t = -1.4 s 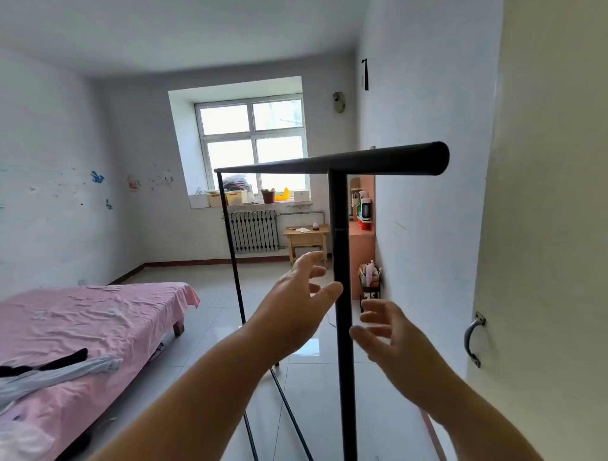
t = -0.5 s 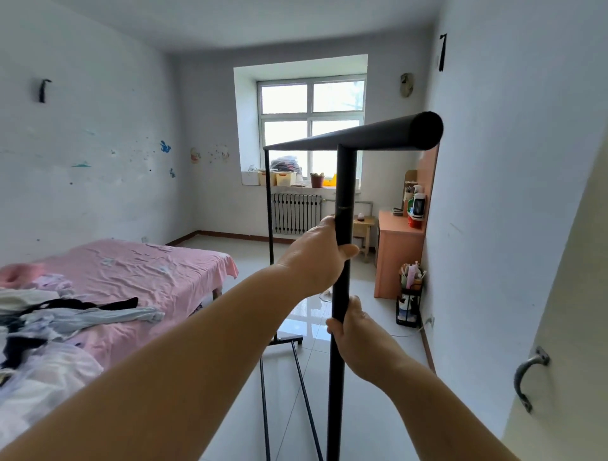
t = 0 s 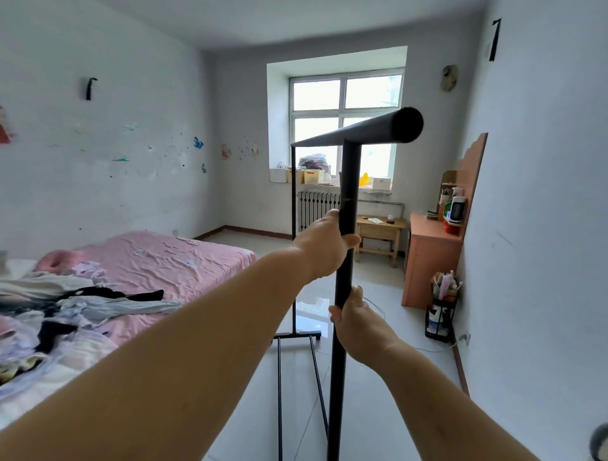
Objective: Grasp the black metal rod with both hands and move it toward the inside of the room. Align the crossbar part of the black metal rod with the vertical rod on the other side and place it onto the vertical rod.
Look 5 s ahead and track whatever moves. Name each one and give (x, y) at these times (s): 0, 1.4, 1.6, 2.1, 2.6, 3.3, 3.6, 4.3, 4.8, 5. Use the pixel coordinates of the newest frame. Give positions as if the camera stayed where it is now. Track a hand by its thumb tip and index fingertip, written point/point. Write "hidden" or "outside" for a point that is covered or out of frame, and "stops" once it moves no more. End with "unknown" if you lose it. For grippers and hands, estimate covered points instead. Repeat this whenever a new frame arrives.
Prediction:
black metal clothes rack: (344, 271) (298, 208) (296, 202) (298, 192) (316, 188) (326, 181) (324, 179) (319, 175) (313, 170) (311, 170)
left hand: (359, 235)/(354, 225) (302, 187)/(303, 185) (300, 184)/(299, 181) (302, 176)/(301, 174) (320, 172)/(319, 171) (329, 168)/(327, 167) (327, 167)/(325, 166) (321, 164)/(319, 163) (313, 160)/(313, 159) (308, 150)/(307, 146)
right hand: (339, 297)/(353, 288) (294, 224)/(302, 224) (293, 219)/(300, 217) (293, 207)/(297, 207) (312, 202)/(316, 201) (322, 187)/(325, 191) (323, 198)/(326, 185) (325, 192)/(316, 187) (320, 188)/(316, 182) (313, 177)/(319, 173)

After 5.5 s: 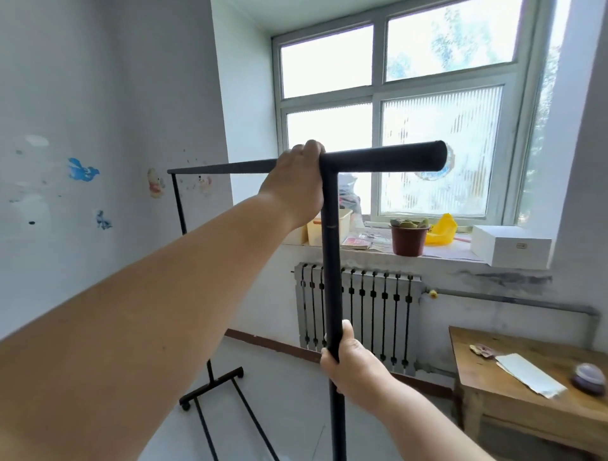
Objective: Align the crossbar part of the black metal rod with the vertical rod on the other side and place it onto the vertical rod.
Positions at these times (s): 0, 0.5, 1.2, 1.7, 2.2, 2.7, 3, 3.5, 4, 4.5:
black metal clothes rack: (333, 295) (331, 255) (325, 226) (319, 220) (322, 217) (323, 214) (320, 213) (313, 209) (293, 206) (268, 205)
left hand: (314, 182)/(321, 159) (317, 174)/(319, 160) (312, 171)/(312, 161) (303, 168)/(296, 164) (306, 167)/(297, 162) (304, 167)/(296, 161) (300, 169)/(293, 161) (292, 168)/(287, 161) (271, 168)/(267, 162) (246, 172)/(245, 166)
right hand: (345, 335)/(390, 313) (362, 312)/(331, 305) (320, 256)/(325, 252) (313, 242)/(319, 242) (317, 238)/(321, 238) (318, 235)/(323, 235) (316, 232)/(320, 233) (310, 228)/(312, 227) (290, 224)/(293, 224) (266, 220)/(268, 221)

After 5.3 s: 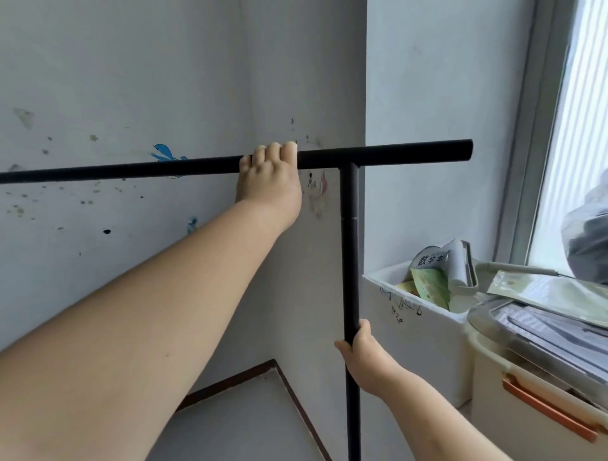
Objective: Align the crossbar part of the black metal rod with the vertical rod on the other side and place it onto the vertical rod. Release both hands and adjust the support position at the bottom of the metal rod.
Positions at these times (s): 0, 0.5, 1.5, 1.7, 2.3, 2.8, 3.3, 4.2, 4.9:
black metal clothes rack: (351, 288) (306, 256) (260, 230) (256, 227) (243, 220) (232, 216) (227, 214) (222, 211) (227, 218)
left hand: (280, 179)/(285, 150) (249, 178)/(255, 152) (215, 177)/(219, 159) (213, 177)/(217, 159) (207, 176)/(208, 158) (199, 177)/(199, 159) (196, 177)/(195, 160) (190, 178)/(190, 160) (196, 187)/(192, 169)
right hand: (339, 339)/(352, 339) (300, 300)/(307, 294) (268, 274)/(259, 268) (266, 268)/(259, 263) (250, 259)/(242, 254) (231, 241)/(236, 238) (230, 236)/(229, 238) (224, 237)/(228, 235) (224, 240)/(230, 239)

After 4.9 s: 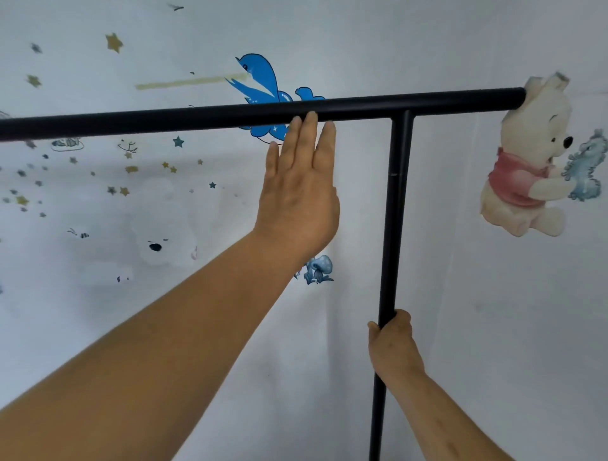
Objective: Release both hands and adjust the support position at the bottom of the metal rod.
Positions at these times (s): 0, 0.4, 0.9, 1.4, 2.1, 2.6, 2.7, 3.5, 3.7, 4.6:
black metal clothes rack: (389, 261) (388, 265) (388, 265) (388, 265) (388, 265) outside outside outside outside outside
left hand: (325, 181)/(322, 117) (275, 289)/(265, 246) (113, 380)/(104, 336) outside outside outside outside outside outside outside
right hand: (374, 321)/(389, 317) (361, 336)/(369, 322) (243, 390)/(248, 373) (63, 455)/(73, 431) (1, 407)/(7, 391) outside outside outside outside outside

